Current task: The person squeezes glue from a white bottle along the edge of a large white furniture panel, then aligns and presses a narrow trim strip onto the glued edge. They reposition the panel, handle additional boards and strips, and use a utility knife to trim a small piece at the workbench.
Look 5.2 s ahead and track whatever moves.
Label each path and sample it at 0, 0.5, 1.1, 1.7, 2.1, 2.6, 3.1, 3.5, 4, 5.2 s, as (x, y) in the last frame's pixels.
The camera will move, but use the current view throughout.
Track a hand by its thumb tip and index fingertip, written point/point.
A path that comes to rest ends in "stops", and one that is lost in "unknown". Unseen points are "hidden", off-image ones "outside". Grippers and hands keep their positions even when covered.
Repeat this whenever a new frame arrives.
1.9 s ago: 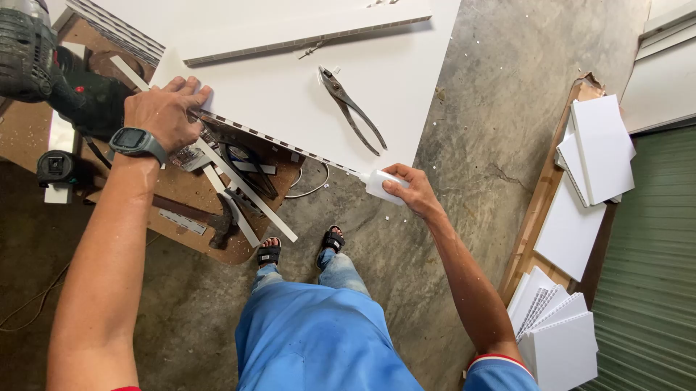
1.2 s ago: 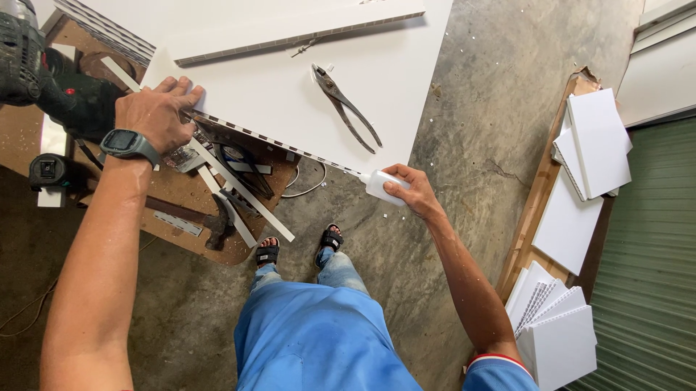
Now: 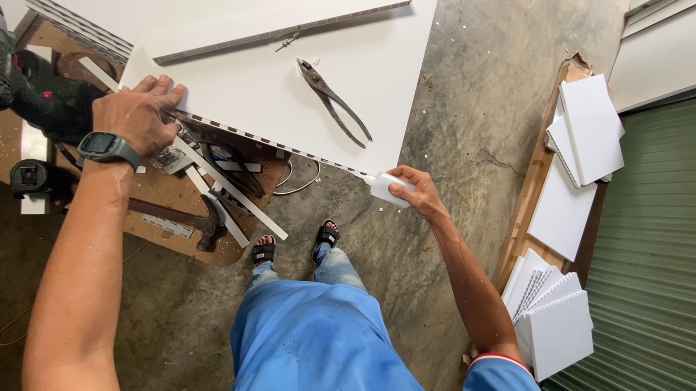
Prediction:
white glue bottle: (391, 189) (396, 189) (397, 192) (403, 196) (404, 197) (418, 205) (414, 206) (415, 205) (424, 209) (426, 210)
left hand: (174, 122)/(183, 87) (174, 124)/(181, 88) (173, 129)/(178, 91) (166, 124)/(174, 89) (168, 122)/(175, 84) (165, 124)/(169, 86) (165, 121)/(171, 86) (163, 117)/(168, 84) (158, 114)/(161, 79) (315, 168)/(330, 121)
right hand: (391, 189)/(388, 177) (395, 188)/(392, 178) (396, 191)/(393, 181) (403, 195)/(400, 185) (404, 197)/(401, 187) (419, 205)/(414, 194) (414, 206)/(410, 193) (415, 205)/(412, 194) (425, 209)/(419, 198) (428, 211)/(421, 199)

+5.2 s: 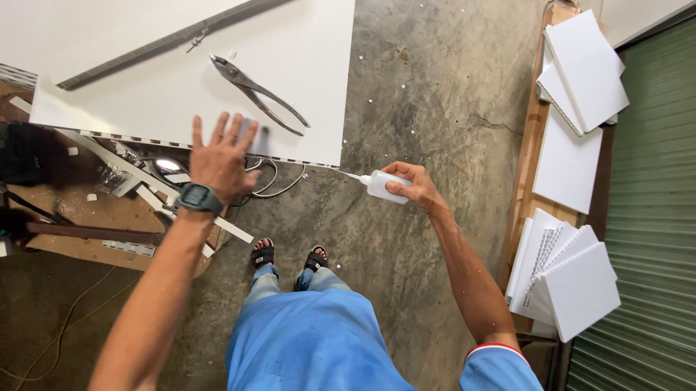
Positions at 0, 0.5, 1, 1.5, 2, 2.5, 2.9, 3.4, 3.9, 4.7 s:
white glue bottle: (387, 186) (394, 183) (393, 184) (393, 184) (394, 185) (396, 184) (392, 185) (393, 189) (227, 253) outside
left hand: (258, 172)/(255, 121) (266, 168)/(269, 118) (265, 166)/(271, 121) (264, 166)/(269, 122) (264, 166)/(267, 122) (265, 164)/(268, 120) (263, 163)/(269, 119) (265, 162)/(271, 119) (112, 154)/(94, 115) (40, 156)/(39, 93)
right hand: (387, 186)/(382, 174) (393, 182)/(386, 170) (391, 184)/(385, 173) (391, 184)/(386, 173) (391, 184)/(386, 174) (394, 183)/(388, 173) (390, 183)/(385, 173) (392, 187)/(384, 176) (245, 256)/(242, 224) (11, 236)/outside

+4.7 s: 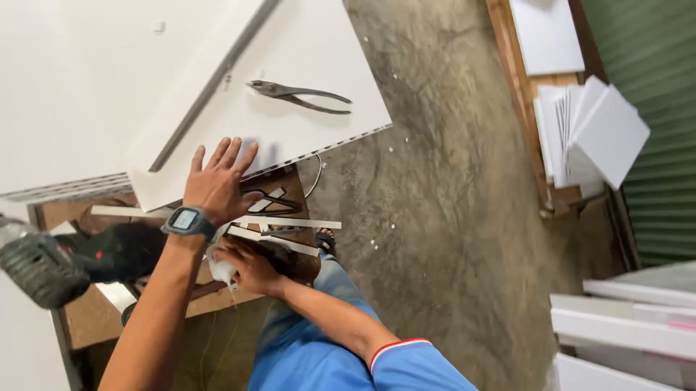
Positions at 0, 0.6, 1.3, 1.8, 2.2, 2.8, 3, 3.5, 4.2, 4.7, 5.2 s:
white glue bottle: (223, 268) (218, 232) (211, 232) stops
left hand: (261, 196)/(255, 143) (298, 159)/(296, 100) (294, 156)/(310, 103) (295, 156)/(312, 105) (303, 152)/(312, 105) (303, 146)/(309, 102) (302, 145)/(308, 103) (306, 146)/(311, 102) stops
right hand: (228, 274)/(214, 250) (225, 245)/(217, 210) (411, 121)/(414, 108) (408, 116)/(414, 105) stops

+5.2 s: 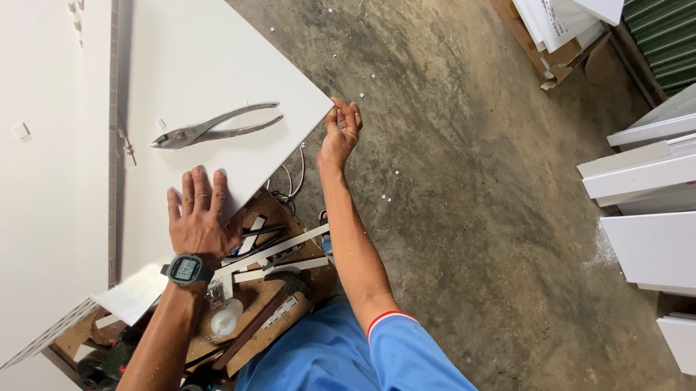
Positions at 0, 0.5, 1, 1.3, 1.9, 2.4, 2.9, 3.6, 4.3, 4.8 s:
left hand: (243, 210)/(220, 170) (246, 211)/(220, 171) (241, 213)/(216, 174) (239, 214)/(212, 175) (237, 216)/(201, 181) (238, 222)/(202, 178) (220, 266)/(162, 292) (197, 233)/(173, 288) (198, 246)/(184, 295) (222, 214)/(198, 251)
right hand: (332, 110)/(334, 101) (334, 110)/(331, 102) (327, 112)/(350, 110) (306, 135)/(300, 129) (274, 166)/(252, 169) (257, 190)/(274, 171) (240, 227)/(220, 193) (249, 213)/(228, 189) (272, 190)/(228, 212) (269, 192)/(227, 205)

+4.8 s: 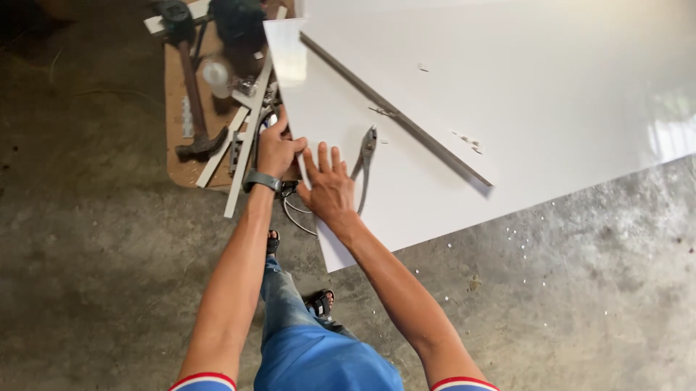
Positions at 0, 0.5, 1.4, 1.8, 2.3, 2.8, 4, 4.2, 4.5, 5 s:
large white furniture panel: (468, 109) (468, 109) (468, 109) (468, 109) (492, 132) (491, 155) (491, 230) (487, 246) (472, 247) (529, 301)
left hand: (303, 140)/(288, 105) (306, 135)/(278, 99) (308, 120)/(282, 78) (297, 88)/(276, 67) (295, 93)/(294, 96) (289, 131)/(289, 131) (354, 224)/(349, 204) (356, 234)/(348, 208) (388, 292)/(359, 269) (458, 323)/(437, 313)
right hand: (299, 183)/(307, 147) (300, 186)/(312, 145) (302, 181)/(310, 134) (298, 176)/(307, 130) (341, 189)/(370, 160) (413, 284)/(446, 287) (504, 341)/(507, 328) (501, 345)/(504, 332) (479, 347)/(470, 338) (478, 369)/(508, 358)

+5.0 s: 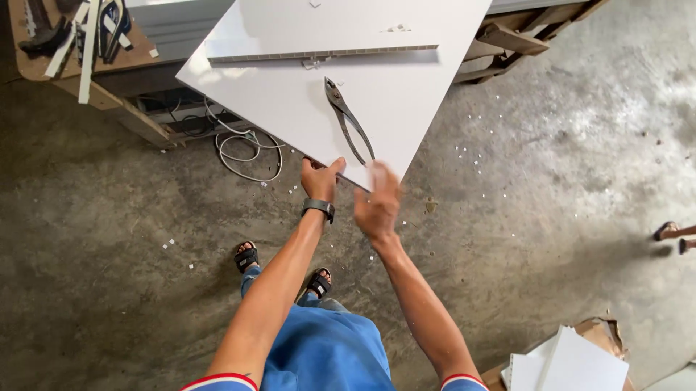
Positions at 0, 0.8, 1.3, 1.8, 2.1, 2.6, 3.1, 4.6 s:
large white furniture panel: (343, 65) (377, 74) (378, 75) (366, 58) stops
left hand: (341, 157)/(322, 157) (314, 138)/(314, 150) (313, 141)/(315, 153) (316, 147)/(307, 131) (312, 145)/(306, 135) (316, 145)/(312, 140) (293, 118)/(280, 123) (273, 112)/(267, 115)
right hand: (363, 187)/(382, 161) (329, 166)/(336, 140) (327, 163)/(338, 142) (325, 160)/(337, 139) (328, 159)/(338, 138) (335, 144)/(337, 128) (331, 143)/(333, 126) (339, 146)/(344, 137)

